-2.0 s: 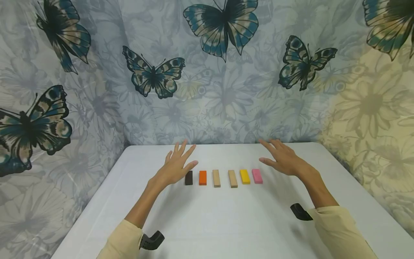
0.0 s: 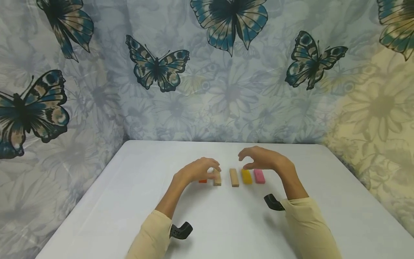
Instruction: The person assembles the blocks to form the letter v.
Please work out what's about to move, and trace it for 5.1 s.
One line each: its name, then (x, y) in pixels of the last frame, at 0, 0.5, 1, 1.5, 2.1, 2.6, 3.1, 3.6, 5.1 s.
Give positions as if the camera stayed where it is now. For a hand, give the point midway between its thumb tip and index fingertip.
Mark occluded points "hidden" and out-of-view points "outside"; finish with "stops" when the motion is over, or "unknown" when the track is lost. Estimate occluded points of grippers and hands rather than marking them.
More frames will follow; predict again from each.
left hand: (224, 176) (222, 178) (222, 182) (222, 183) (224, 184) (223, 183) (224, 183) (223, 189) (223, 188)
right hand: (247, 167) (246, 175) (244, 187) (244, 189) (239, 186) (241, 190) stops

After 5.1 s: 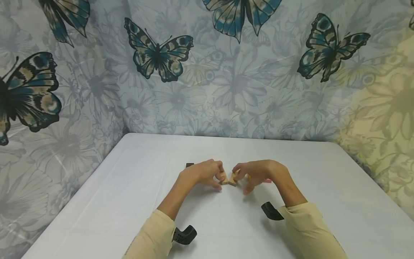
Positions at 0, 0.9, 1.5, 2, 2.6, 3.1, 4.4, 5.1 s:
yellow block: (250, 176) (250, 176) (250, 176) (250, 176) (250, 176) (250, 176) (247, 164) (242, 163)
right hand: (244, 190) (243, 187) (244, 188) (241, 181) (255, 174) (254, 176) (253, 167) (247, 165)

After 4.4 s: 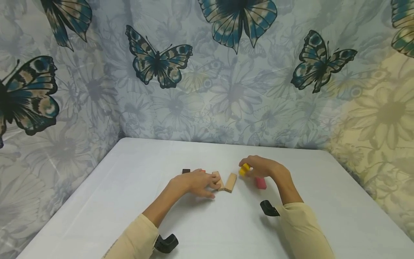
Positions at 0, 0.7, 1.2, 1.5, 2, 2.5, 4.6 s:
yellow block: (244, 170) (238, 168) stops
right hand: (249, 173) (243, 171) (242, 174) stops

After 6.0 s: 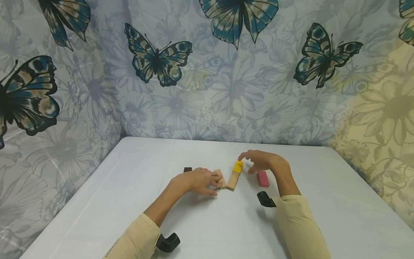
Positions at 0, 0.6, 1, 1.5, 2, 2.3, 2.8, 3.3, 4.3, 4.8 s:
pink block: (263, 178) (263, 178) (262, 178) (262, 177) (261, 177) (261, 176) (260, 175) (252, 157) (244, 157) (242, 158)
right hand: (250, 169) (267, 181) (269, 183) (270, 183) (268, 182) (268, 182) (265, 181) (256, 161) (247, 159) (247, 161)

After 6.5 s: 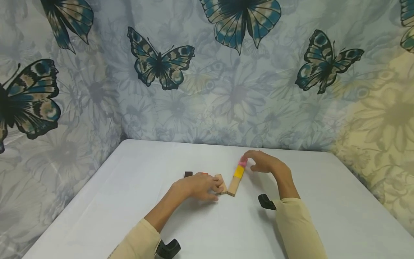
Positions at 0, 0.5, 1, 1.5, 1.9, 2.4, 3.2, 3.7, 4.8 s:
orange block: (206, 173) (206, 173) (206, 173) (206, 173) (206, 173) (206, 173) (206, 182) (205, 171) (216, 168)
left hand: (224, 197) (225, 197) (225, 197) (225, 197) (226, 196) (218, 186) (211, 185) (210, 172) (223, 169)
right hand: (252, 167) (251, 172) stops

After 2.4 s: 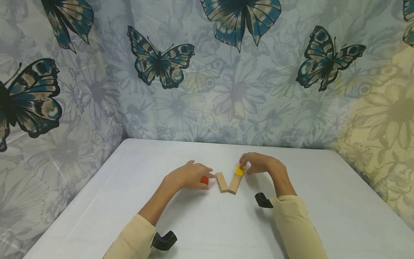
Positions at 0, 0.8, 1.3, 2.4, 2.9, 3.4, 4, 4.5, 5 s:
orange block: (204, 180) (205, 180) (204, 169) (216, 166) stops
left hand: (218, 184) (212, 183) (211, 171) (224, 167) stops

